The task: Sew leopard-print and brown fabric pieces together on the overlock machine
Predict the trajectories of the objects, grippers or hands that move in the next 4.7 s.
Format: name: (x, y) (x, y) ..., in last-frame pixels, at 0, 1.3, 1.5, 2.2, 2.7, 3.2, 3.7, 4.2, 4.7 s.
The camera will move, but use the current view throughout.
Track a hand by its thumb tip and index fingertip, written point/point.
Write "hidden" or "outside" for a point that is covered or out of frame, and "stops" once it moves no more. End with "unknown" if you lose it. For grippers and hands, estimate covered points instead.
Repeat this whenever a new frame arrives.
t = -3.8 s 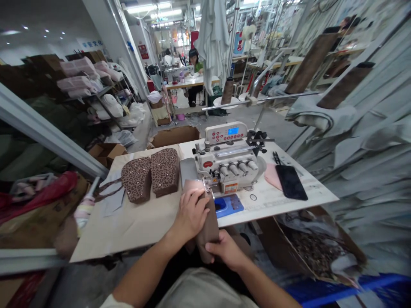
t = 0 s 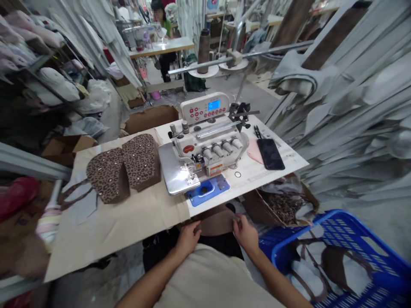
leopard-print fabric piece with brown back: (107, 173) (130, 245) (122, 223) (148, 222) (148, 222) (139, 207) hidden hidden hidden
leopard-print fabric piece with brown back: (141, 158) (141, 158) (141, 158) (141, 158) (138, 163) (144, 225) (147, 223) (145, 223) (140, 232)
left hand: (199, 231)/(203, 222) (106, 271)/(115, 266) (85, 237)/(89, 229) (135, 186)/(139, 183) (142, 182)/(150, 184) (113, 238)/(119, 235) (114, 235)/(121, 231) (117, 231)/(112, 239) (107, 237)/(101, 239)
right hand: (231, 219)/(232, 219) (150, 240)/(139, 233) (143, 214)/(136, 218) (157, 237)/(163, 234) (166, 219)/(159, 212) (162, 217)/(156, 206) (166, 206)/(166, 203) (151, 201)/(153, 200) (154, 213)/(156, 216)

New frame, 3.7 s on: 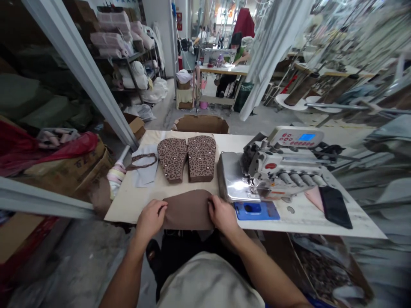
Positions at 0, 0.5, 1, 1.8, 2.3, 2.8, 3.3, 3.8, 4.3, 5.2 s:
leopard-print fabric piece with brown back: (187, 210) (187, 209) (196, 216) (256, 219) (236, 220) (241, 223) (244, 202) (239, 177) (233, 179) (231, 196)
left hand: (164, 207)/(167, 206) (168, 204)/(162, 209) (173, 205)/(165, 204) (236, 216)/(223, 204) (235, 183)/(234, 177) (248, 210)/(260, 200) (247, 201)/(256, 200) (247, 197)/(251, 197) (256, 199)/(256, 198) (226, 206)/(227, 190)
right hand: (210, 203)/(210, 201) (199, 193)/(201, 193) (223, 205)/(220, 209) (286, 217)/(280, 215) (242, 245)/(235, 240) (235, 247)/(232, 244) (245, 222)/(243, 221) (248, 205)/(244, 209) (251, 203)/(246, 205) (255, 210)/(250, 215)

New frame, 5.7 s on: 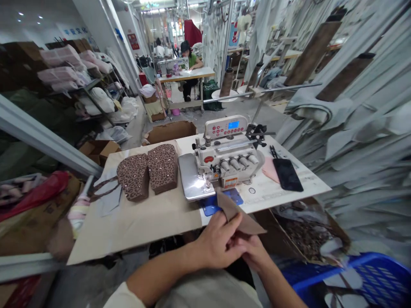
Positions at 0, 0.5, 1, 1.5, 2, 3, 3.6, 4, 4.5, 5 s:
leopard-print fabric piece with brown back: (239, 217) (239, 235) (228, 240) (213, 239) hidden hidden hidden hidden hidden hidden
leopard-print fabric piece with brown back: (133, 175) (133, 175) (133, 175) (133, 175) (127, 176) (144, 244) (128, 224) (128, 178) (130, 175) (131, 170)
translucent plastic sheet: hidden hidden hidden hidden hidden hidden (132, 222) (124, 160) (135, 174) (140, 193)
left hand: (243, 252)/(241, 218) (214, 248)/(221, 242) (208, 244)/(212, 235) (157, 215)/(161, 214) (137, 195)/(145, 197) (117, 259)/(112, 263) (116, 197)/(106, 203) (118, 146)/(112, 147) (139, 189)/(141, 193) (136, 185)/(128, 188)
right hand: (236, 244)/(229, 235) (249, 242)/(253, 246) (243, 240)/(252, 254) (219, 239)/(216, 234) (202, 237)/(192, 232) (160, 244)/(159, 245) (160, 223)/(154, 224) (162, 235)/(157, 239) (152, 223)/(145, 222) (143, 215)/(140, 211)

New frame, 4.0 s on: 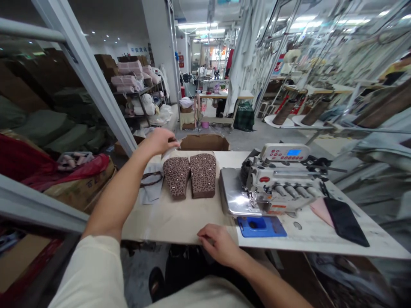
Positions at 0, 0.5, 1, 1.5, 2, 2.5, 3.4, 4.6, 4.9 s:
leopard-print fabric piece with brown back: (176, 174) (176, 172) (177, 167) (168, 143) (186, 216) (194, 228) stops
leopard-print fabric piece with brown back: (203, 173) (203, 173) (203, 173) (203, 173) (203, 173) (203, 173) (203, 173) (203, 150) (207, 205)
translucent plastic sheet: (172, 157) (178, 172) (179, 190) (177, 175) stops
left hand: (179, 145)/(173, 145) (184, 187)/(184, 190) (181, 182)/(174, 183) (178, 151)/(176, 155) (163, 213)/(171, 211) (167, 214)/(175, 215) (208, 183)/(206, 186) (200, 151)/(200, 150) (212, 230)/(221, 229)
right hand: (202, 238)/(198, 240) (193, 222)/(187, 220) (182, 212)/(179, 207) (185, 211)/(180, 198) (203, 220)/(200, 222) (211, 250)/(208, 250) (219, 234)/(218, 238) (219, 231)/(218, 236) (219, 236)/(216, 226)

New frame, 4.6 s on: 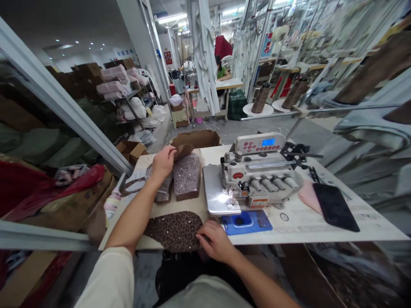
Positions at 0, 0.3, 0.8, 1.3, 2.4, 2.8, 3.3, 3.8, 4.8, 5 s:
leopard-print fabric piece with brown back: (176, 231) (176, 231) (176, 214) (179, 213) hidden hidden hidden hidden hidden hidden
leopard-print fabric piece with brown back: (182, 151) (186, 208) (174, 232) (178, 232) (193, 232) (225, 235) (225, 236) (226, 243) (216, 192) (217, 190)
left hand: (175, 153)/(177, 152) (183, 237)/(193, 235) (147, 225)/(151, 223) (151, 223)/(155, 221) (161, 218)/(156, 213) (197, 218)/(185, 212) (220, 198)/(217, 192) (229, 224)/(239, 215) (226, 212)/(230, 213) (226, 211)/(229, 212)
right hand: (199, 234)/(198, 239) (197, 240)/(192, 230) (197, 228)/(195, 214) (203, 223)/(201, 215) (212, 233)/(216, 239) (252, 239)/(247, 240) (236, 260)/(227, 248) (221, 264)/(219, 256) (219, 219)/(220, 226) (222, 219)/(221, 224)

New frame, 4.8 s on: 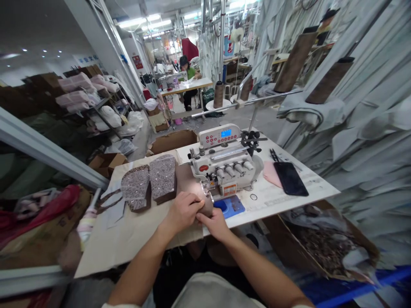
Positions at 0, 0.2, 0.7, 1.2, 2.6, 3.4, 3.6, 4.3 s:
leopard-print fabric piece with brown back: (191, 188) (192, 187) (189, 189) (189, 186) hidden (251, 278) (243, 251) (222, 246)
left hand: (199, 205)/(204, 205) (199, 204)/(203, 204) (204, 202)/(209, 202) (185, 195)/(182, 180) unknown
right hand: (195, 213)/(198, 220) (197, 212)/(198, 217) (208, 207)/(208, 210) (207, 208)/(208, 211) (225, 281)/(220, 268) (259, 267)/(260, 269) (257, 253)/(261, 257) (229, 251)/(231, 232)

